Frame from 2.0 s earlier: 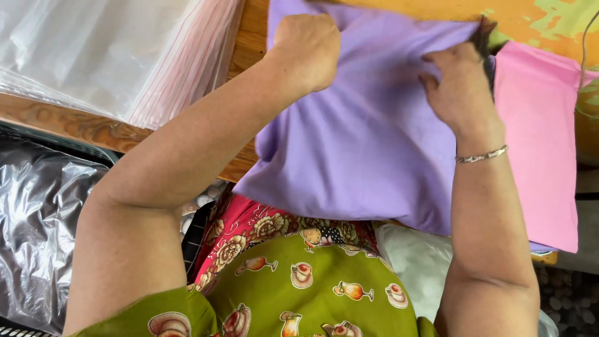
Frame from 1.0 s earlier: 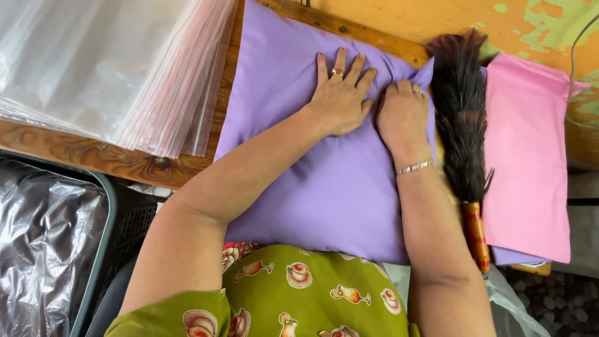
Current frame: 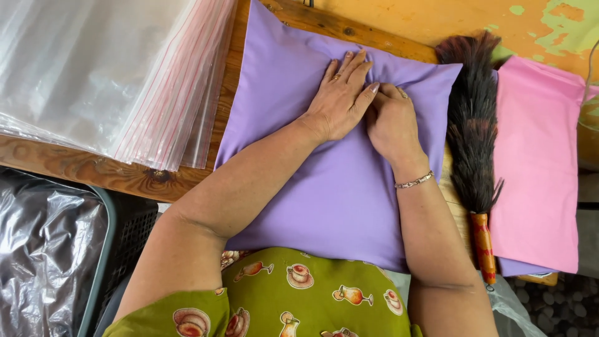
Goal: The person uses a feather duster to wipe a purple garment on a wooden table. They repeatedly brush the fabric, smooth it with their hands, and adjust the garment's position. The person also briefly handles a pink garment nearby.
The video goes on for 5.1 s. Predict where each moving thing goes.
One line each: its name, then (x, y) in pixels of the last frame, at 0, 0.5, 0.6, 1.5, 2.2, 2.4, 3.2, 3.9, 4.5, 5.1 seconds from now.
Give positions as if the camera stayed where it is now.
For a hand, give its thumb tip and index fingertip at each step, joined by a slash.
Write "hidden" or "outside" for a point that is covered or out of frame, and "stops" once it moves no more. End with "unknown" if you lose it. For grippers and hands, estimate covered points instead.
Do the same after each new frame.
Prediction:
purple fabric cushion: (332, 150) (332, 151) (333, 149) (339, 151) (335, 148) (335, 150) (334, 147) (337, 151) (367, 140) (350, 153)
left hand: (375, 85)/(370, 63) (377, 89)/(371, 62) (379, 92)/(371, 62) (367, 110)/(363, 76) (361, 103)/(368, 73) (363, 106)/(369, 73) (372, 94)/(366, 66) (370, 107)/(367, 71) (304, 122)/(317, 124) (366, 123)/(356, 82)
right hand: (371, 102)/(368, 104) (357, 109)/(351, 82) (359, 102)/(361, 73) (415, 95)/(418, 86) (384, 112)/(394, 112) (397, 113)/(399, 107) (351, 139)/(353, 144) (342, 186)/(347, 140) (423, 111)/(406, 106) (398, 148)/(400, 140)

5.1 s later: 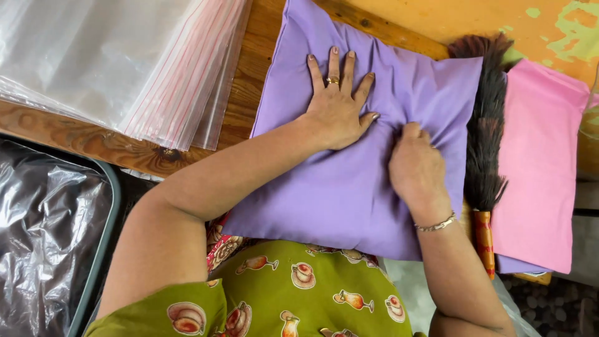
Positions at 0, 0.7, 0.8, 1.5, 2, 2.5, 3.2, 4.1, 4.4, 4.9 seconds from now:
purple fabric cushion: (360, 145) (360, 139) (356, 140) (365, 137) (355, 138) (355, 137) (364, 124) (377, 123) (377, 123) (368, 116)
left hand: (379, 115)/(371, 74) (378, 106)/(379, 72) (371, 106)/(376, 77) (361, 114)/(372, 81) (365, 112)/(373, 78) (365, 98)/(369, 54) (349, 85)/(347, 47) (377, 109)/(376, 78) (377, 114)/(379, 83) (351, 105)/(346, 53)
right hand: (408, 142)/(411, 135) (422, 101)/(421, 105) (386, 114)/(382, 122) (455, 92)/(453, 74) (437, 101)/(433, 98) (403, 111)/(408, 93) (361, 124)/(378, 99) (341, 158)/(350, 137) (333, 164)/(341, 142) (390, 166)/(406, 150)

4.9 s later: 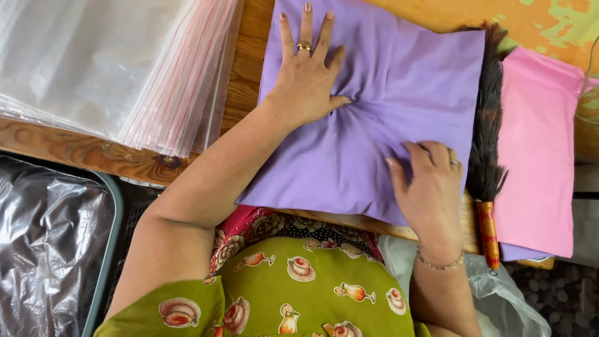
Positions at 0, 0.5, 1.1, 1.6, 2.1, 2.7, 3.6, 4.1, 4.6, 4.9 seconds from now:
purple fabric cushion: (367, 112) (363, 115) (364, 116) (367, 112) (361, 137) (355, 126) (362, 124) (361, 123) (358, 125) (380, 148)
dark feather duster with orange handle: (487, 142) (487, 142) (487, 142) (487, 142) (487, 142) (495, 140) (368, 142) (365, 134) (461, 127) (449, 97)
left hand: (349, 101)/(342, 49) (383, 158)/(390, 103) (385, 159)/(391, 103) (384, 164)/(393, 106) (377, 116)/(369, 68) (369, 88)/(344, 37) (349, 95)/(343, 65) (346, 96)/(345, 55) (323, 98)/(330, 81) (339, 135)/(345, 139)
right hand: (391, 161)/(406, 144) (408, 163)/(421, 150) (463, 158)/(458, 153) (424, 163)/(438, 150) (373, 166)/(372, 136) (506, 166)/(512, 155) (406, 180)/(396, 155) (407, 174)/(396, 147) (437, 164)/(463, 169) (492, 143)/(490, 106)

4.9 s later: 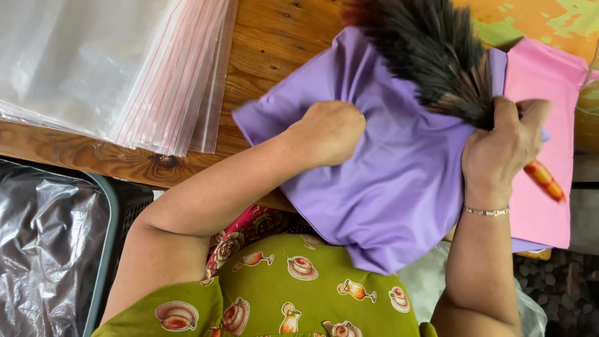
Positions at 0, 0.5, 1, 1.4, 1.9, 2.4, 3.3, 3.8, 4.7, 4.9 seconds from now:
purple fabric cushion: (384, 145) (368, 130) (380, 126) (361, 113) (364, 118) (373, 120) (372, 126) (385, 128) (337, 96) (349, 97)
dark feather duster with orange handle: (459, 94) (395, 128) (419, 144) (464, 147) (478, 151) (502, 149) (461, 133) (480, 100) (398, 167) (458, 146)
left hand: (342, 131)/(347, 135) (383, 146)/(366, 113) (382, 135)/(369, 91) (380, 118)/(346, 66) (384, 146)/(368, 80) (380, 158)/(381, 94) (387, 142)/(368, 92) (391, 157)/(387, 103) (340, 116)/(311, 85) (383, 141)/(369, 84)
right hand: (498, 140)/(497, 102) (424, 176)/(416, 144) (443, 182)/(436, 156) (477, 193)/(483, 163) (475, 193)/(479, 159) (506, 177)/(510, 150) (468, 168)/(472, 164) (484, 132)/(488, 109) (425, 204)/(414, 175) (464, 181)/(468, 155)

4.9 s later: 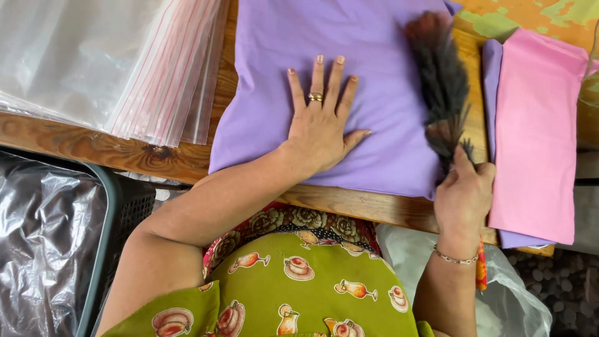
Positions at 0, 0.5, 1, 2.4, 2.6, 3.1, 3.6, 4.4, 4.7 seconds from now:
purple fabric cushion: (337, 89) (341, 89) (351, 93) stops
dark feather duster with orange handle: (447, 136) (452, 121) (440, 107) (372, 145) (430, 126) (454, 109) (451, 98) (449, 114) (433, 117)
left hand: (371, 132)/(356, 76) (369, 136)/(359, 85) (373, 137)/(363, 101) (362, 97)/(344, 34) (359, 97)/(342, 31) (355, 100)/(329, 57) (356, 102)/(330, 56) (360, 101)/(334, 54) (360, 103)/(336, 56)
right hand: (457, 173)/(460, 147) (465, 157)/(466, 126) (459, 139)/(456, 112) (408, 184)/(393, 154) (443, 168)/(439, 137) (467, 144)/(469, 112) (469, 133)/(468, 104) (458, 156)/(464, 127) (450, 150)/(450, 122)

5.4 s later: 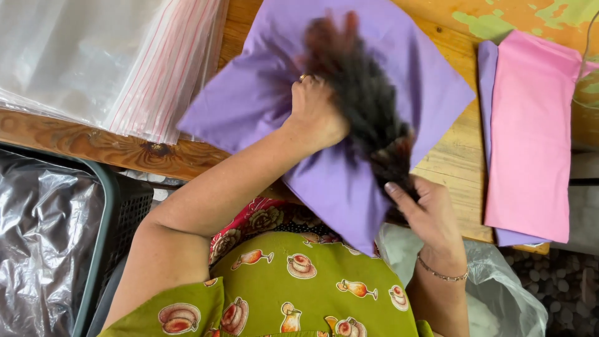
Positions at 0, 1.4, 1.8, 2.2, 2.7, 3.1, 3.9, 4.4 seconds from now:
purple fabric cushion: (332, 108) (348, 109) (356, 124) (357, 149) (358, 144) (360, 144) (355, 143) (351, 149)
dark feather duster with orange handle: (388, 150) (452, 127) (496, 129) (399, 161) (367, 158) (354, 130) (449, 117) (455, 113)
left hand: (344, 110)/(329, 98) (383, 150)/(363, 86) (374, 127)/(388, 135) (373, 190)/(377, 155) (362, 167)/(378, 126) (369, 181)/(380, 134) (373, 151)/(374, 112) (312, 97)/(313, 78)
right hand: (392, 185)/(393, 194) (479, 153)/(475, 131) (505, 159)/(515, 133) (439, 176)/(423, 157) (399, 163)/(384, 147) (383, 145)/(366, 127) (463, 146)/(463, 126) (432, 145)/(443, 132)

